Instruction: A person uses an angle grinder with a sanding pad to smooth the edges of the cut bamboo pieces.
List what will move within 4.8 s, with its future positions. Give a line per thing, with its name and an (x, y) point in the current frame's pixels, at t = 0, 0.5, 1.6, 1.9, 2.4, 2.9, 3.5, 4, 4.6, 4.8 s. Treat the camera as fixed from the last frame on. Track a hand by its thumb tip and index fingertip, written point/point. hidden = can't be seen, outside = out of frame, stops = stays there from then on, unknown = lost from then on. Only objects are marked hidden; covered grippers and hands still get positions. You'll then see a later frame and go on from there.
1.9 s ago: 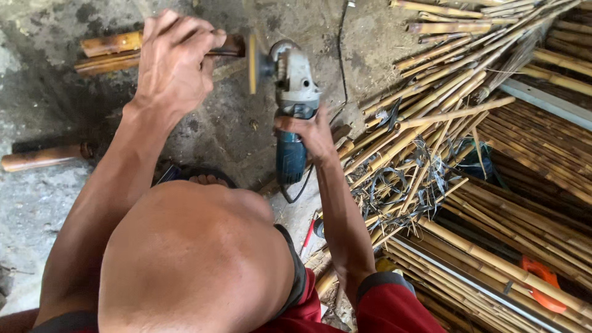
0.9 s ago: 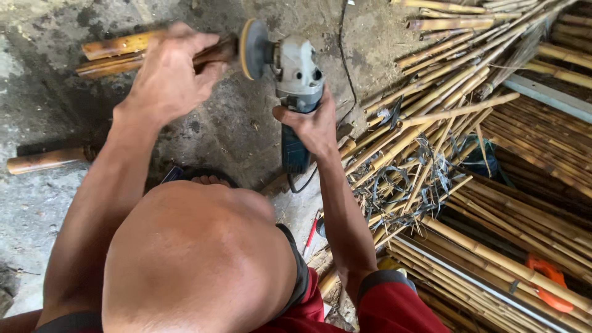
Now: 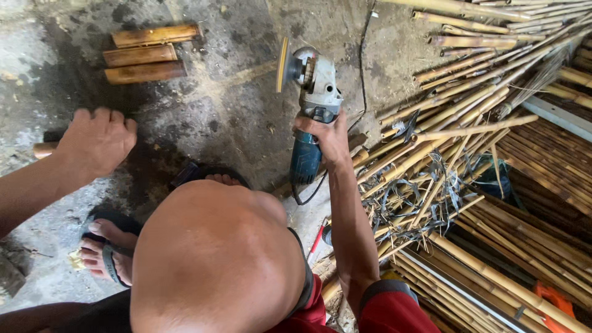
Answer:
reddish-brown bamboo piece: (69, 148) (123, 165) (251, 57) (257, 54) (247, 53) (250, 54) (250, 51) (250, 56) stops
left hand: (113, 139)/(116, 132) (150, 183)/(120, 177) (248, 74)/(257, 42) (242, 66)/(256, 40) (233, 65)/(252, 40) (236, 67)/(255, 44) (242, 59)/(242, 37) (240, 54)/(241, 44) (236, 59)/(251, 41) (231, 68)/(241, 50)
right hand: (295, 122)/(305, 108) (300, 128)/(307, 117) (296, 127)/(304, 113) (297, 129)/(310, 99) (296, 130)/(317, 94) (295, 128)/(306, 106) (296, 128)/(320, 92) (298, 125)/(317, 90) (299, 123)/(306, 105) (297, 122)/(314, 97)

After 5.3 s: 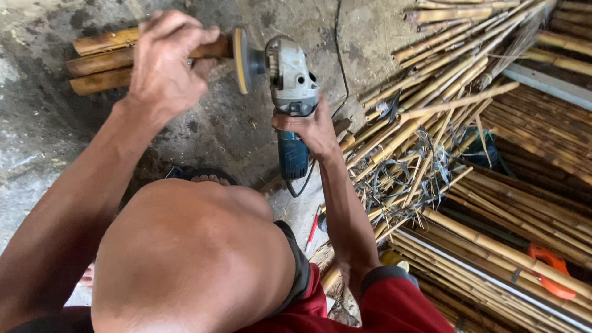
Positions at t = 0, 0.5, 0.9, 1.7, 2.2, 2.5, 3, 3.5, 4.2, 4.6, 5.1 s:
reddish-brown bamboo piece: (202, 46) (199, 53) (201, 54) (200, 45) (204, 48) (202, 45) (196, 47) (191, 44) (199, 51) (195, 54) (196, 61)
left hand: (212, 57)/(210, 33) (216, 64)/(215, 36) (218, 66)/(219, 44) (211, 59)/(212, 24) (208, 58)/(215, 30) (197, 47)/(213, 31) (208, 57)/(208, 29) (211, 60)/(207, 29) (212, 68)/(218, 35) (200, 63)/(202, 58) (204, 63)/(208, 57)
right hand: (275, 123)/(291, 83) (278, 117)/(288, 75) (276, 115)/(287, 80) (273, 117)/(285, 94) (275, 114)/(288, 80) (278, 114)/(281, 95) (270, 113)/(282, 75) (271, 119)/(285, 78) (279, 114)/(288, 76) (276, 118)/(284, 88) (277, 115)/(289, 73)

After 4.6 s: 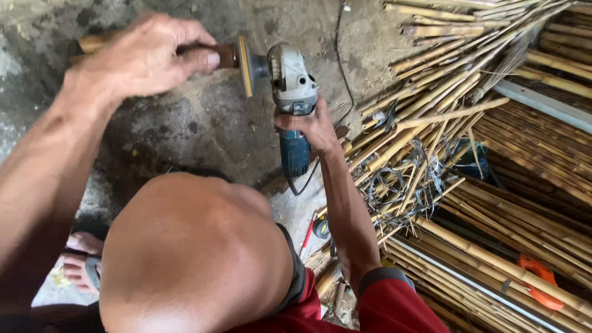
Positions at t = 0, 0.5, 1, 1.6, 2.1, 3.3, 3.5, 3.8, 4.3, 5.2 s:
blue angle grinder: (293, 107) (294, 104) (299, 107) (301, 103) (298, 107) (293, 103) (292, 106) (299, 100) (304, 97) (323, 99)
reddish-brown bamboo piece: (204, 56) (203, 63) (202, 53) (209, 53) (206, 50) (206, 55) (207, 51) (209, 44) (210, 54) (178, 94)
left hand: (208, 65)/(210, 61) (212, 64)/(216, 60) (207, 61)/(216, 43) (211, 66)/(219, 45) (207, 58)/(217, 42) (215, 64)/(216, 48) (217, 64)/(215, 44) (207, 56)/(210, 37) (218, 42)/(211, 66) (272, 128)/(245, 108)
right hand: (278, 122)/(286, 93) (280, 118)/(292, 79) (280, 125)/(299, 87) (278, 117)/(295, 86) (278, 123)/(295, 85) (278, 116)/(292, 86) (278, 121)/(296, 89) (281, 107)/(297, 73) (281, 110)/(301, 75) (328, 107)/(309, 87)

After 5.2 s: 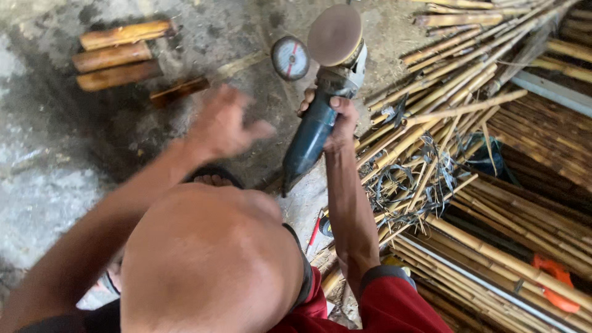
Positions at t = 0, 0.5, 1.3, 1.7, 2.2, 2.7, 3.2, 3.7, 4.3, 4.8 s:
blue angle grinder: (328, 95) (336, 79) (378, 60) (376, 55) (378, 70) stops
long golden bamboo piece: (126, 35) (126, 35) (126, 35) (115, 33) (153, 34) (205, 26) (184, 37) (198, 33) (187, 33) (187, 33)
short golden-brown bamboo piece: (113, 56) (113, 56) (113, 56) (115, 52) (151, 56) (197, 45) (194, 54) (204, 51) (195, 49) (195, 49)
brown bamboo piece: (118, 76) (118, 76) (118, 76) (119, 70) (158, 69) (198, 58) (195, 66) (206, 66) (201, 65) (201, 65)
reddish-brown bamboo piece: (179, 92) (179, 92) (179, 92) (145, 84) (172, 82) (209, 73) (198, 77) (209, 79) stops
left hand: (275, 126)/(248, 104) (301, 149)/(277, 115) (157, 122)/(119, 29) (156, 106)/(128, 42) (185, 99)/(153, 44) (219, 92)/(188, 21) (216, 95)/(195, 34) (220, 91)/(200, 24) (215, 96)/(216, 23) (229, 77)/(205, 23)
right hand: (334, 103)/(314, 82) (306, 86)/(321, 79) (359, 67)/(373, 72) (346, 72)/(377, 59) (185, 89)/(195, 44) (243, 34)/(256, 5) (204, 40)/(209, 19) (218, 63)/(234, 31) (315, 168)/(323, 161) (326, 233)/(333, 208)

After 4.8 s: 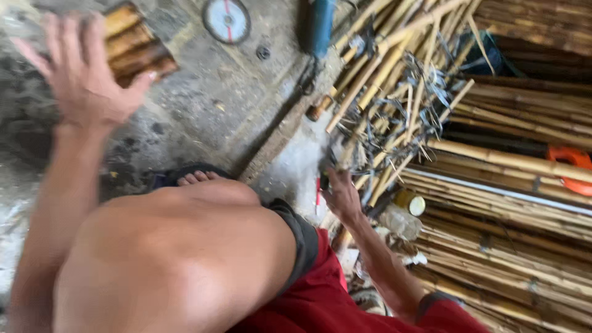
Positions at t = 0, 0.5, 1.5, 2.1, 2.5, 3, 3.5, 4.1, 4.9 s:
black tape measure: (327, 180) (278, 166) (288, 164) (174, 83) (172, 88) (145, 72) (152, 87) (85, 48) (82, 48)
red pencil: (318, 194) (318, 187) (316, 169) (231, 52) (215, 72) (189, 71) (195, 78) outside outside
left hand: (152, 70)/(93, 16) (283, 156)/(279, 146) (287, 178)/(287, 148) (181, 100)/(159, 62) (182, 106)/(157, 65) (128, 72)/(132, 61) (160, 103)/(136, 79) (91, 54)/(90, 41) (85, 54)/(85, 56)
right hand: (324, 191)/(323, 166) (274, 169)/(283, 163) (316, 175)/(316, 171) (232, 60)/(229, 72) (219, 87)/(213, 82) (159, 86)/(157, 65) (161, 82)/(166, 83) (129, 5)/outside outside

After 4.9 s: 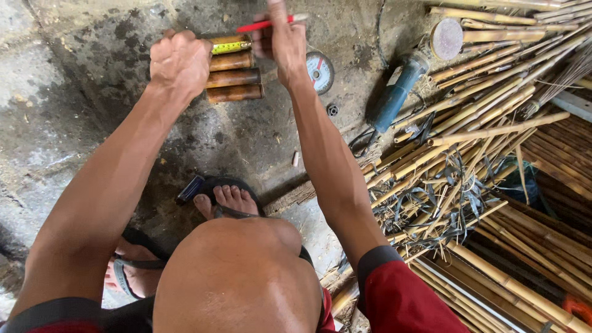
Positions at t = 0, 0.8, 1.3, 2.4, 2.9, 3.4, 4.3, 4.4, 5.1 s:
black tape measure: (196, 51) (196, 52) (197, 50) (196, 71) (196, 70) (197, 70) (207, 86) stops
red pencil: (271, 23) (261, 24) (266, 22) (256, 44) (255, 42) (253, 43) (265, 60) stops
left hand: (202, 59)/(200, 60) (198, 60)/(201, 59) (202, 57)/(203, 59) (201, 79)/(198, 74) (202, 77)/(198, 75) (203, 78)/(199, 74) (210, 93)/(207, 90) (213, 91)/(210, 90) (214, 92)/(209, 89)
right hand: outside/(253, 21) (247, 32)/(242, 33) (254, 31)/(247, 31) (242, 50)/(240, 49) (240, 52)/(239, 54) (241, 49)/(239, 52) (251, 64)/(248, 65) stops

